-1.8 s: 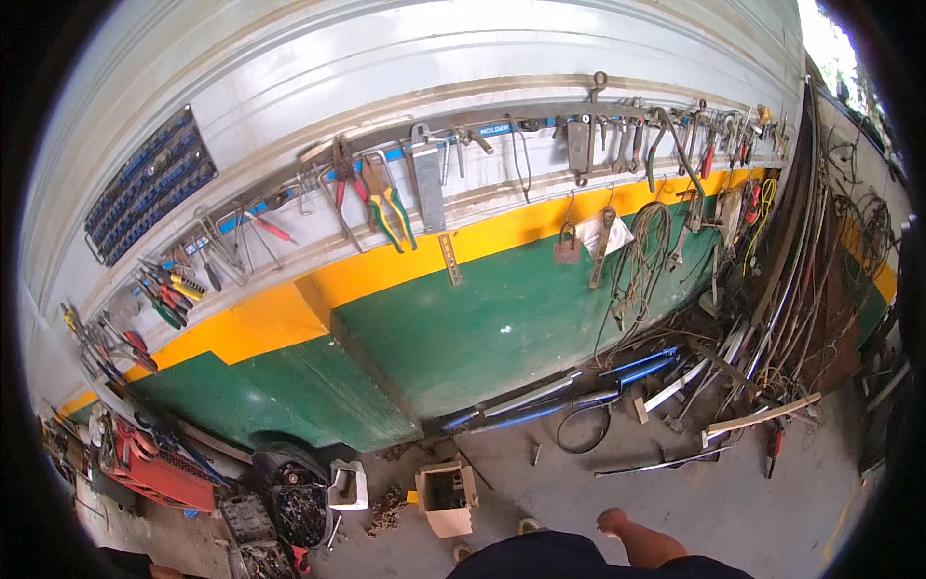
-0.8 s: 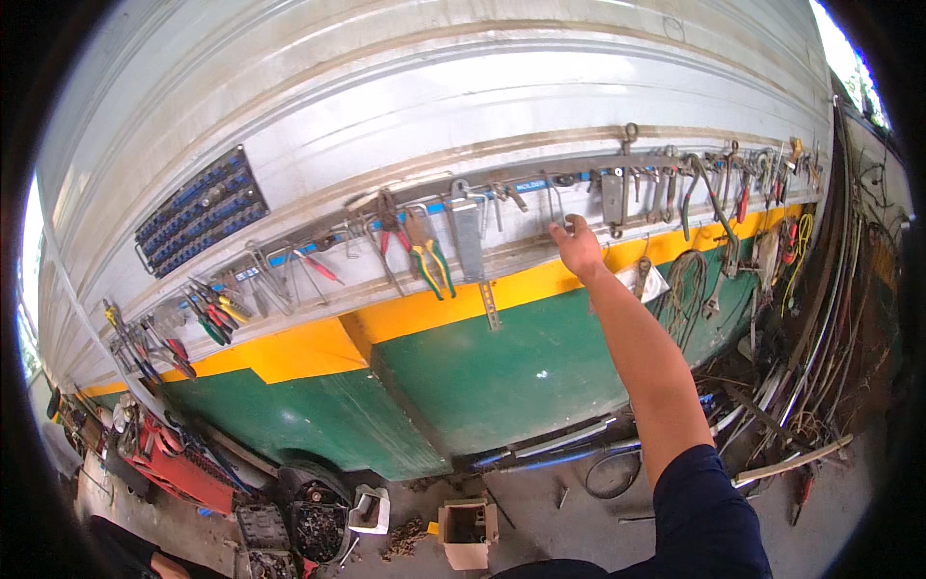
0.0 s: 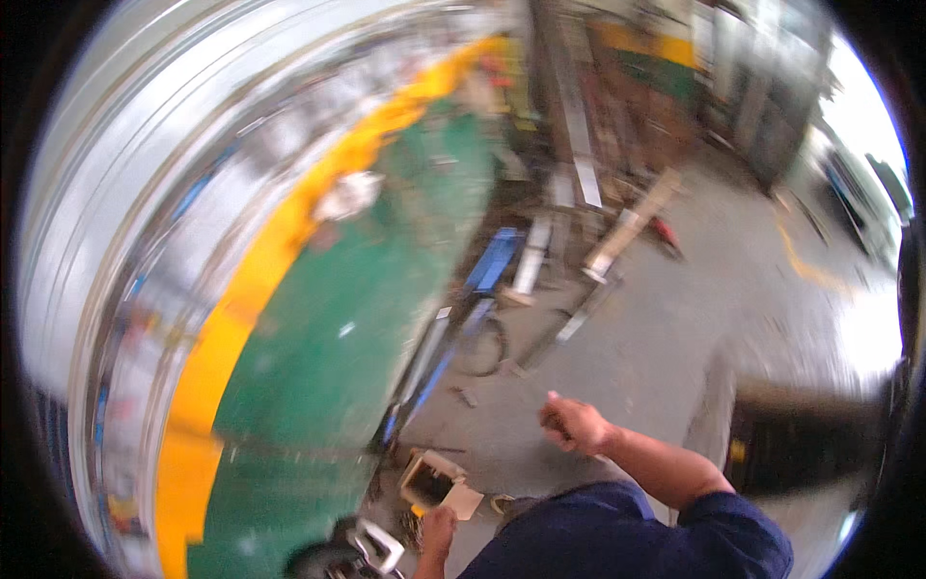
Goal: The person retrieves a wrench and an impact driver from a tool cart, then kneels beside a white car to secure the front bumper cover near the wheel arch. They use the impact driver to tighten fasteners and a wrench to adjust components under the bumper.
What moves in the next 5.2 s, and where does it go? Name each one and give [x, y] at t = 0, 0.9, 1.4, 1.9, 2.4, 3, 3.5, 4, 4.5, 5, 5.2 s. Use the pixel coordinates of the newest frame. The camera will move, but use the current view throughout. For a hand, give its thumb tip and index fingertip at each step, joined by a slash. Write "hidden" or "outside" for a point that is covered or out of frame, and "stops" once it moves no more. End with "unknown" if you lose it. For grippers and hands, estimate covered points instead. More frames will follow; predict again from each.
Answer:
bent metal wire tool: hidden hidden [841, 238] [864, 220] [881, 226] [900, 242] hidden hidden hidden hidden hidden
left hand: [450, 511]/[453, 513] [803, 257]/[797, 273] [839, 243]/[840, 252] [859, 234]/[858, 235] [877, 238]/[874, 239] [895, 255]/[894, 254] unknown
right hand: [553, 393]/[542, 426] [785, 294]/[780, 304] [837, 250]/[831, 242] [867, 225]/[863, 225] [890, 234]/[885, 233] unknown

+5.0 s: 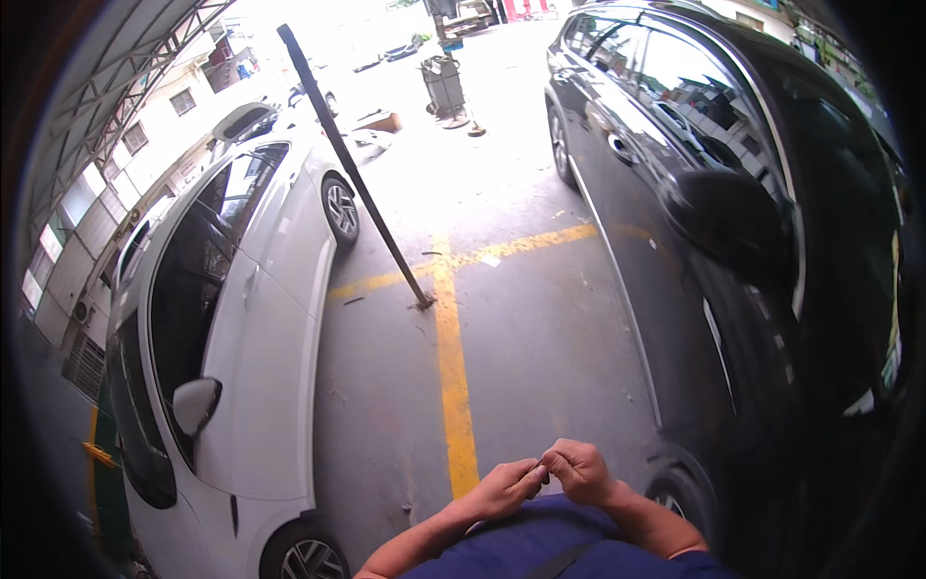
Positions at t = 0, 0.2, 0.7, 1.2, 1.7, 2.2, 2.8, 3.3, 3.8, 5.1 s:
bent metal wire tool: [541, 466] [462, 322] hidden hidden hidden [386, 148] hidden hidden hidden hidden
left hand: [544, 471]/[542, 484] [463, 325]/[472, 336] [421, 168]/[427, 173] [400, 193]/[403, 199] [408, 204]/[408, 209] [386, 143]/[388, 145] [386, 154]/[385, 157] [379, 116]/[380, 118] [383, 110]/[384, 111] [391, 94]/[392, 95]
right hand: [547, 457]/[548, 466] [520, 286]/[520, 303] [567, 268]/[570, 277] [512, 197]/[518, 202] [465, 145]/[470, 148] [475, 153]/[477, 155] [422, 112]/[425, 114] [441, 117]/[443, 118] [424, 92]/[426, 94] [427, 62]/[431, 56]

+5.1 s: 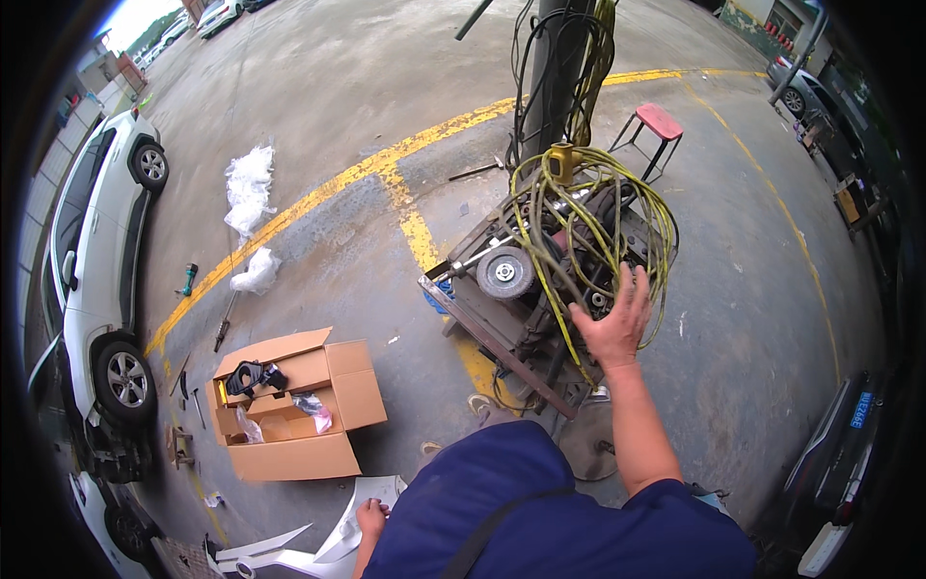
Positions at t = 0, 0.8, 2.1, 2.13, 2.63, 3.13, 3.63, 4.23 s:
coiled yellow extension cord: [596, 239] [591, 239] [607, 231] [608, 228] stops
left hand: [375, 499]/[382, 501] [376, 487]/[380, 490] [374, 475]/[378, 478] [373, 473]/[378, 476] [373, 487]/[376, 492] [371, 470]/[376, 475] [367, 481]/[370, 488] [370, 481]/[373, 488]
right hand: [581, 305]/[628, 263] [561, 343]/[614, 286] [609, 313]/[608, 303] [616, 305]/[615, 294] [623, 286]/[619, 268] [638, 298]/[632, 296] [634, 296]/[635, 286] [631, 299]/[635, 294]

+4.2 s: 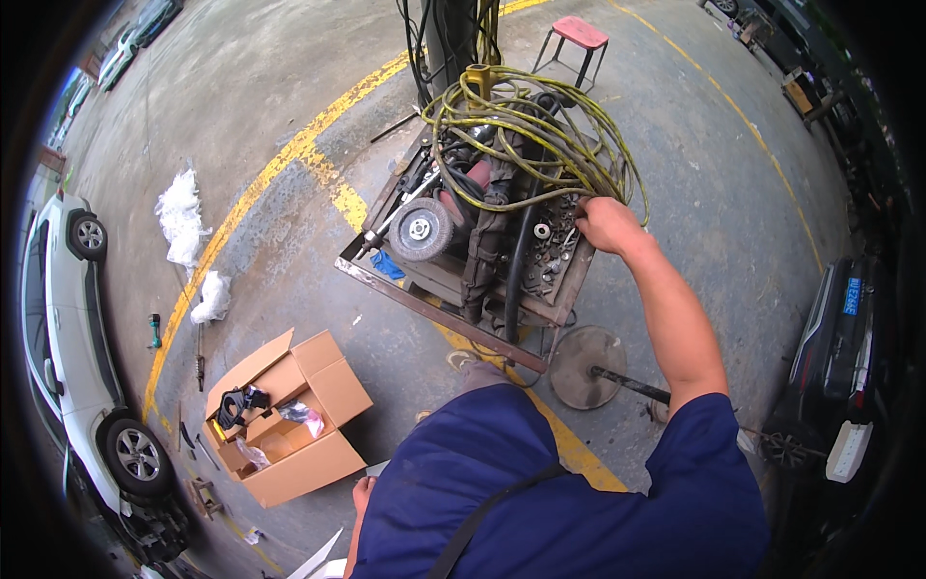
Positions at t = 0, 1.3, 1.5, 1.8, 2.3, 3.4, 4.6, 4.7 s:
left hand: [372, 477]/[377, 482] [375, 473]/[379, 479] [374, 472]/[379, 478] [373, 470]/[378, 478] [374, 468]/[379, 476] [365, 458]/[370, 465] [334, 408]/[344, 409] [332, 403]/[345, 405]
right hand: [583, 223]/[586, 216] [584, 235]/[577, 231] [585, 226]/[583, 213] [568, 237]/[568, 218] [583, 219]/[581, 204] [571, 218]/[576, 207] [566, 217]/[563, 210] [563, 218]/[562, 213]

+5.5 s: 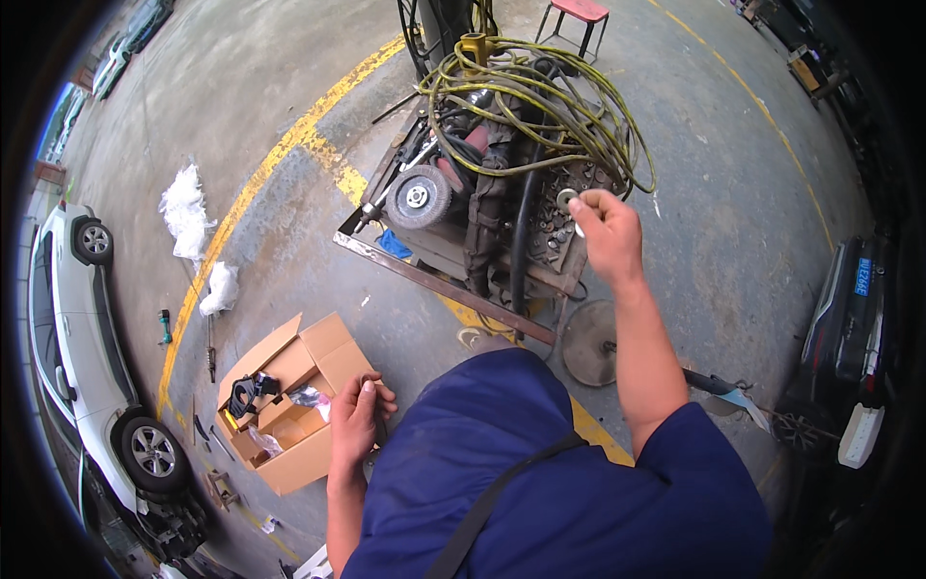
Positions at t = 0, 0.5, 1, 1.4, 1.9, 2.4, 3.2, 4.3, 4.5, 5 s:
bent metal wire tool: hidden hidden hidden [370, 271] hidden hidden [423, 231] [399, 230] [394, 229] [374, 240]
metal washer: [567, 200] [454, 387] [567, 283] [584, 278] [606, 272] [630, 265] [627, 269] stops
red angle grinder: [440, 177] [440, 177] [440, 177] [440, 174] [469, 183] [585, 191] stops
left hand: [371, 382]/[383, 378] [451, 399]/[458, 395] [409, 282]/[414, 276] [407, 201]/[412, 217] [489, 251]/[483, 249] [420, 256]/[421, 259] [469, 191]/[477, 190] [473, 161]/[460, 169] [438, 152]/[435, 165] [412, 170]/[416, 177]
right hand: [568, 209]/[569, 210] [465, 390]/[472, 384] [557, 279]/[552, 281] [484, 239]/[488, 247] [518, 231]/[509, 255] [660, 222]/[638, 231] [655, 225]/[638, 230] [660, 235]/[639, 238] stops

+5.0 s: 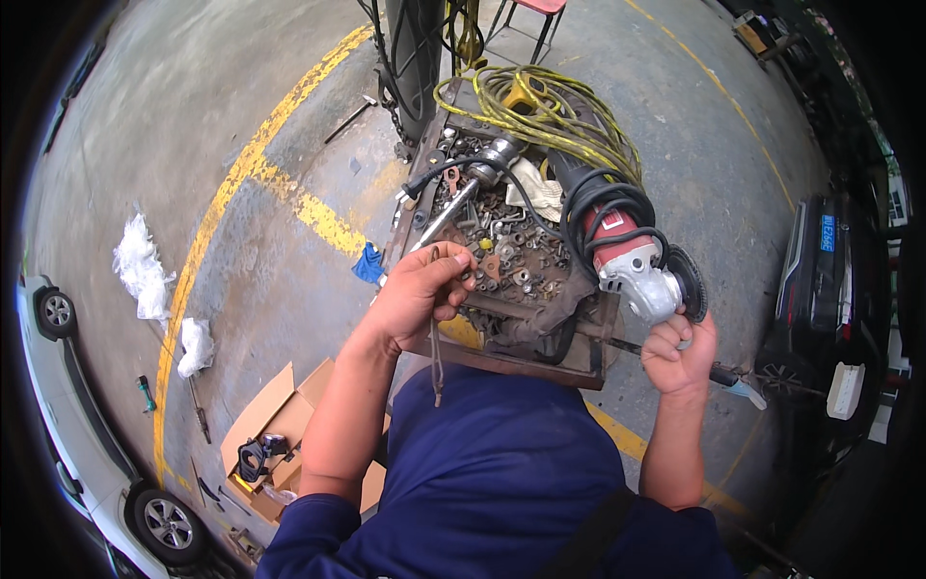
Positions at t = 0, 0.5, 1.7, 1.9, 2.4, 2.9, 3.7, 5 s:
bent metal wire tool: [435, 347] hidden hidden hidden hidden [465, 430] hidden outside
red angle grinder: [628, 258] [621, 258] [611, 261] [605, 255] [572, 272] [531, 272] [531, 272] hidden
left hand: [463, 257]/[468, 264] [541, 268]/[531, 259] [536, 275]/[530, 274] [529, 268]/[522, 264] [456, 334]/[444, 323] [497, 427]/[492, 421] outside/[451, 576] outside
right hand: [696, 295]/[687, 307] [689, 293]/[683, 307] [667, 295]/[666, 314] [655, 289]/[654, 305] [599, 303]/[589, 317] [560, 362]/[572, 357] outside outside

